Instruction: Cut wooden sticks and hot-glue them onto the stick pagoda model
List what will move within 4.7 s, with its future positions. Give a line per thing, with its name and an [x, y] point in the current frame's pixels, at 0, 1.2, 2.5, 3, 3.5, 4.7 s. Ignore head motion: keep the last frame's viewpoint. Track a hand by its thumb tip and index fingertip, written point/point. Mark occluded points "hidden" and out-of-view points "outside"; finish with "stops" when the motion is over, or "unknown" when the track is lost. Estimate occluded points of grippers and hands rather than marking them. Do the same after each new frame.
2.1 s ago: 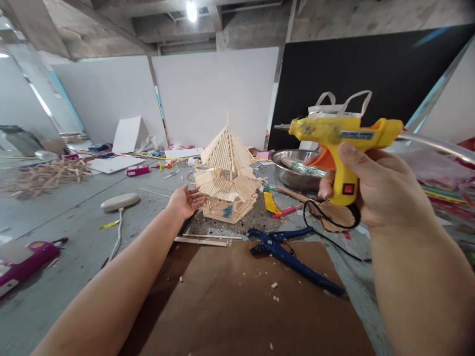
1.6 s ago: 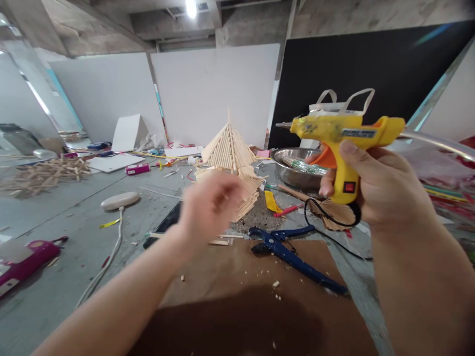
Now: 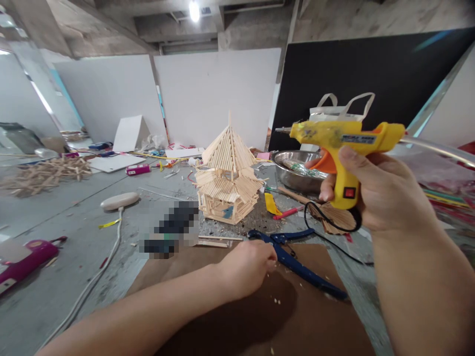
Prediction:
yellow hot glue gun: [343, 148] [318, 172] [316, 173] [336, 203] [346, 218] hidden
blue ratchet cutter: [287, 254] [287, 254] [287, 254] [287, 254] [287, 254] [293, 210]
small wooden stick piece: hidden [248, 204] [250, 209] [262, 224] [257, 216] [239, 195]
left hand: [270, 260]/[274, 265] [249, 204]/[244, 205] [255, 209]/[248, 215] [263, 225]/[263, 221] [257, 214]/[253, 223] [242, 196]/[242, 203]
right hand: [342, 149]/[327, 150] [307, 175]/[301, 184] [308, 178]/[303, 188] unknown

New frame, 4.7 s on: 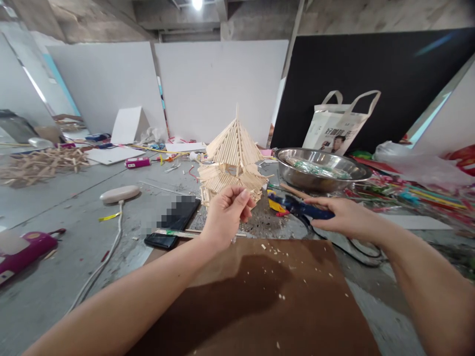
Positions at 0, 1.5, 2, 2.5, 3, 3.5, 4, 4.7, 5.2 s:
blue ratchet cutter: [301, 208] [276, 212] [273, 212] [272, 213] [272, 214] [279, 209] [278, 221] [286, 250] [286, 250]
small wooden stick piece: [248, 191] [254, 198] [253, 202] [252, 203] [252, 202] [248, 197] [246, 194] [265, 216] [269, 213]
left hand: [250, 192]/[250, 199] [257, 201]/[255, 206] [260, 204]/[255, 209] [259, 204]/[258, 210] [257, 204]/[255, 212] [253, 197]/[251, 207] [250, 194]/[247, 202] [261, 216]/[262, 221] [268, 220]/[267, 213]
right hand: [312, 221]/[302, 203] [278, 224]/[276, 210] [279, 226]/[275, 211] [278, 227]/[274, 213] [277, 230]/[277, 224] [280, 222]/[274, 208] [286, 232]/[273, 215] [272, 219]/[266, 219] [273, 212]/[272, 220]

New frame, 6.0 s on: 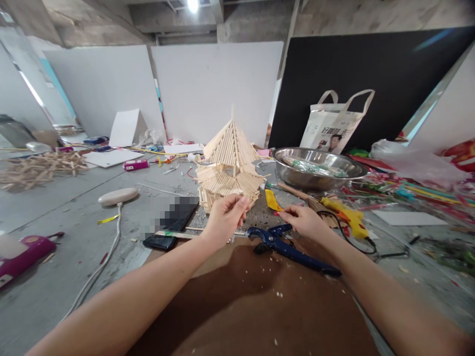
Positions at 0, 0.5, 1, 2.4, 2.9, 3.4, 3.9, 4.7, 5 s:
blue ratchet cutter: [284, 247] [284, 247] [283, 249] [332, 219] [314, 225] [318, 227] [283, 237] [280, 246] [280, 246]
long wooden stick: hidden hidden [215, 239] [249, 241] [247, 244] [258, 252] [248, 236] [251, 242] [251, 242]
left hand: [248, 197]/[247, 210] [227, 230]/[227, 231] [219, 228]/[221, 230] [255, 253]/[255, 228] [251, 246]/[253, 237] [263, 254]/[264, 249] [248, 235]/[248, 249] [251, 240]/[249, 254] [252, 240]/[248, 254]
right hand: [279, 213]/[281, 219] [277, 216]/[275, 217] [284, 236]/[290, 237] [308, 239]/[301, 228] [302, 248]/[288, 236] [308, 246]/[293, 239] [289, 255]/[281, 224] [293, 264]/[277, 236] [292, 265]/[277, 235]

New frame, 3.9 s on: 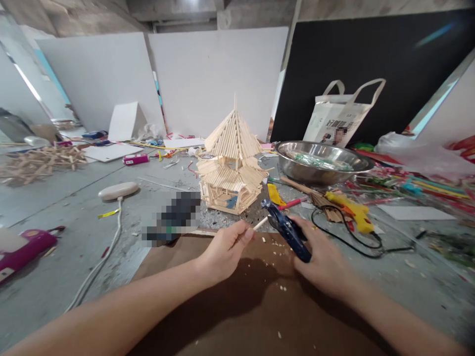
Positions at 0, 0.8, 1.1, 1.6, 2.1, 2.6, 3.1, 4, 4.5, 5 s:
blue ratchet cutter: [288, 231] [285, 240] [285, 240] [285, 239] [284, 239] [285, 242] [284, 239] [283, 240] [282, 243] [281, 239]
right hand: [293, 249]/[286, 218] [298, 259]/[281, 230] [297, 259]/[281, 229] [298, 259]/[282, 232] [298, 260]/[281, 235] [297, 261]/[281, 234] [295, 260]/[280, 231] [295, 260]/[280, 232] [292, 264]/[280, 238] [294, 260]/[276, 223]

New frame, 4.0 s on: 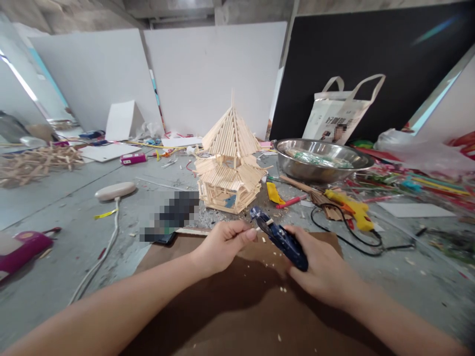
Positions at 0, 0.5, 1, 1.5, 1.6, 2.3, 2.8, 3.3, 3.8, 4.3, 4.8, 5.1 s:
long wooden stick: [253, 231] [252, 234] [253, 235] [245, 222] [249, 226] [262, 258] [265, 252] [261, 251] [262, 249] [266, 254] [246, 238] [245, 236]
left hand: [256, 231]/[254, 244] [256, 234]/[254, 248] [257, 233]/[254, 247] [247, 220]/[243, 236] [250, 227]/[244, 240] [260, 259]/[252, 270] [266, 252]/[255, 264] [255, 253]/[254, 258] [264, 250]/[253, 261] [267, 253]/[258, 267] [249, 236]/[249, 242] [247, 236]/[250, 241]
right hand: [294, 260]/[279, 231] [292, 263]/[279, 237] [293, 260]/[275, 222] [283, 258]/[280, 223] [281, 251]/[278, 226] [278, 250]/[290, 271] [281, 243]/[290, 264] [275, 243]/[288, 264] [281, 241]/[285, 263] [282, 251]/[285, 267] [275, 247]/[276, 256] [272, 259]/[271, 260]

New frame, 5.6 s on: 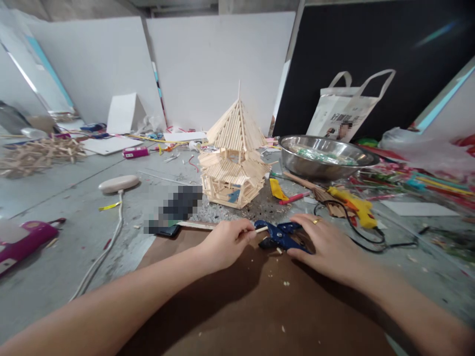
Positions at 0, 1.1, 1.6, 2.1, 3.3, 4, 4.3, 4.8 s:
long wooden stick: [251, 232] [253, 223] [253, 223] [252, 220] [252, 221] [248, 228] [245, 225] [245, 214]
left hand: [254, 232]/[254, 239] [258, 222]/[254, 233] [260, 222]/[258, 231] [258, 220]/[255, 230] [257, 220]/[255, 232] [277, 233]/[267, 227] [274, 233]/[263, 223] [249, 214]/[249, 220]
right hand: [291, 247]/[289, 222] [295, 252]/[284, 224] [293, 251]/[281, 227] [291, 251]/[280, 229] [283, 258]/[277, 227] [288, 257]/[273, 232] [285, 268]/[275, 229] [291, 251]/[283, 241]

